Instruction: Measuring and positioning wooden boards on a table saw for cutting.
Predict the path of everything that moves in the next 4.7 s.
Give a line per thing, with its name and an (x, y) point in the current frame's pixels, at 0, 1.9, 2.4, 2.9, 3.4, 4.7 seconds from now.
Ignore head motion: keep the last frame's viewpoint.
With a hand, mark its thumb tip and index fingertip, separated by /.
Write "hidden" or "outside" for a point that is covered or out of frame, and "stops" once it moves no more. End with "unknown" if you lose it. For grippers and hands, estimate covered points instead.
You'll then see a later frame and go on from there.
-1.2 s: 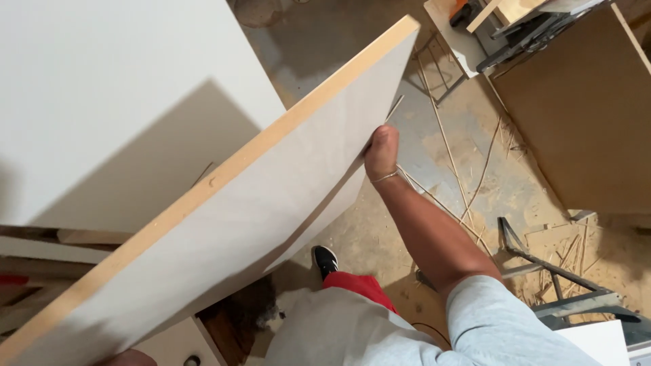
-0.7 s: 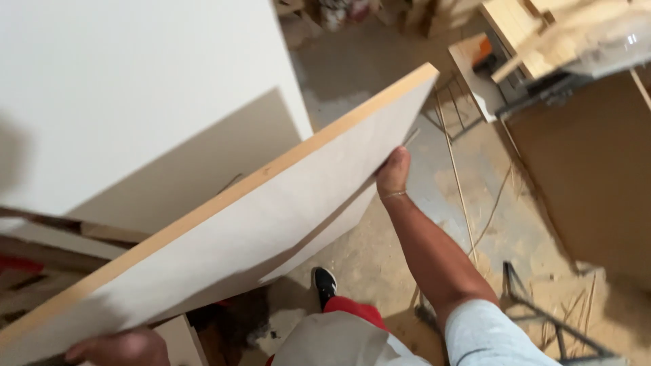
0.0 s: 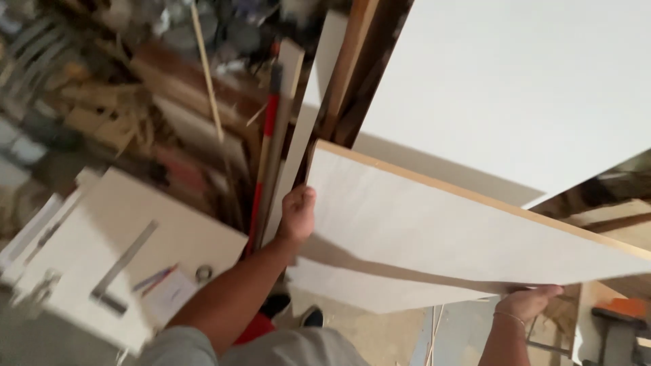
large pale wood-grain panel: (432, 242) outside stops

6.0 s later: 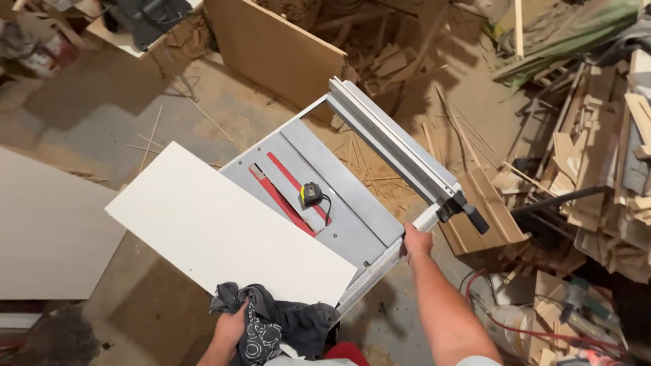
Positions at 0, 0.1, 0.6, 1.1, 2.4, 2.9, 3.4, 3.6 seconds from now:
table saw: (300, 203) (301, 205) (308, 218) (317, 219) stops
white rectangular board: (224, 239) (224, 239) (228, 249) (239, 241) (236, 231) stops
dark printed cloth: (270, 320) (270, 322) (266, 331) (250, 327) (255, 271) (264, 280) stops
black and yellow tape measure: (310, 194) (310, 194) (310, 194) (310, 194) (309, 302) (278, 326) (252, 343) (244, 357)
left hand: (250, 299)/(251, 313) (249, 300)/(250, 313) (242, 307)/(234, 329) (232, 299)/(205, 300) (287, 304)/(284, 273) (286, 340)/(283, 322) outside/(232, 356) outside/(237, 355)
right hand: (405, 226)/(414, 234) (406, 228)/(414, 236) (410, 245)/(414, 257) (393, 227)/(406, 215) (302, 309)/(308, 296) (291, 316)/(278, 312) (239, 355)/(250, 362) (243, 357)/(253, 365)

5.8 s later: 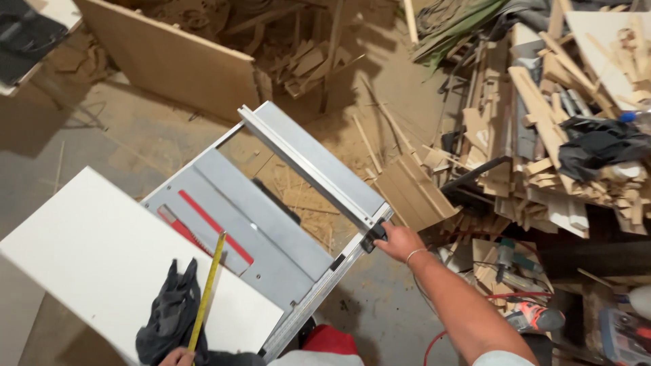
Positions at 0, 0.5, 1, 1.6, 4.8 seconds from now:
metal rip fence with black handle: (310, 171) (273, 209) (261, 222) (246, 227) hidden
right hand: (375, 243)/(384, 233) (344, 283)/(355, 275) (329, 303)/(340, 294) (280, 315)/(281, 283) unknown

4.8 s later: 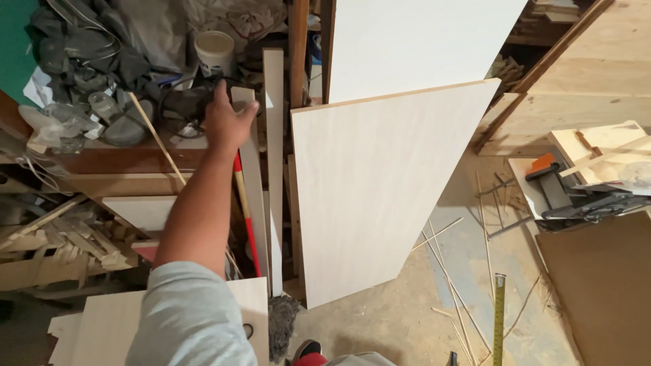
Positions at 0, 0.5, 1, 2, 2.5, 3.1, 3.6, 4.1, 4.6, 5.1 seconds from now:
long narrow beige wood strip: (254, 188) (257, 203) (296, 235) outside outside outside outside outside outside outside
left hand: (253, 103)/(219, 83) (253, 125)/(226, 108) (314, 203)/(287, 187) outside outside outside outside outside outside outside

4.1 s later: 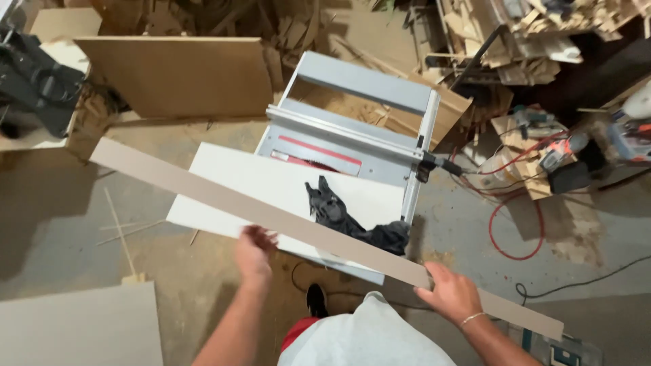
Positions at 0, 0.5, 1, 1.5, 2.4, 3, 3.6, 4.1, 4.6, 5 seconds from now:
white rectangular board: (285, 203) (274, 203) (286, 196) (288, 190) (302, 181) stops
dark printed cloth: (348, 219) (353, 237) (341, 241) stops
long narrow beige wood strip: (325, 240) (356, 200) (353, 170) (359, 162) (350, 161) (348, 163) (343, 161) (342, 162) (344, 157) (342, 155)
left hand: (250, 236)/(260, 229) (343, 249)/(340, 218) (338, 254)/(333, 223) (345, 245)/(332, 224) (320, 163)/(328, 151) (320, 164)/(325, 155) (318, 165)/(323, 156) (319, 168)/(323, 156) (323, 161)/(327, 151) (326, 158)/(329, 150)
right hand: (418, 289)/(427, 269) (406, 234)/(418, 218) (407, 194)/(412, 184) (400, 181)/(403, 175) (405, 188)/(412, 170) (430, 200)/(438, 184) (435, 197)/(442, 184) (436, 199)/(444, 187) (440, 193)/(446, 182) (447, 182)/(449, 184)

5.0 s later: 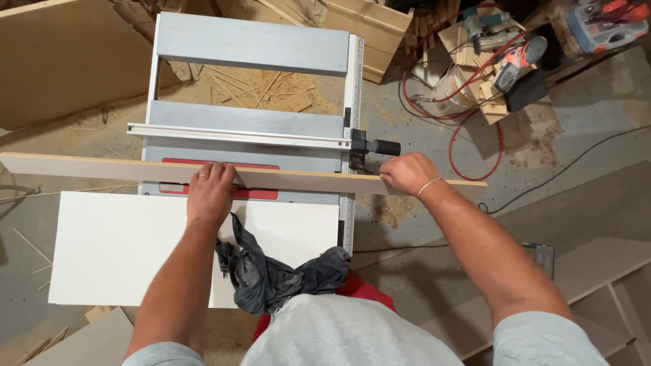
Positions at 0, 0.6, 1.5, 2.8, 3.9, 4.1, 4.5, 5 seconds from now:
black and yellow tape measure: hidden (375, 163) (395, 181) (398, 194) (400, 189) hidden hidden hidden
left hand: (230, 181)/(229, 172) (231, 181)/(230, 173) (235, 189)/(232, 172) (284, 188)/(272, 178) stops
right hand: (382, 176)/(386, 176) (385, 174)/(385, 172) (391, 189)/(397, 183) (382, 175)/(384, 181) (382, 176)/(384, 179) (381, 178)/(388, 180) (381, 181)/(389, 183) (379, 184)/(382, 186)

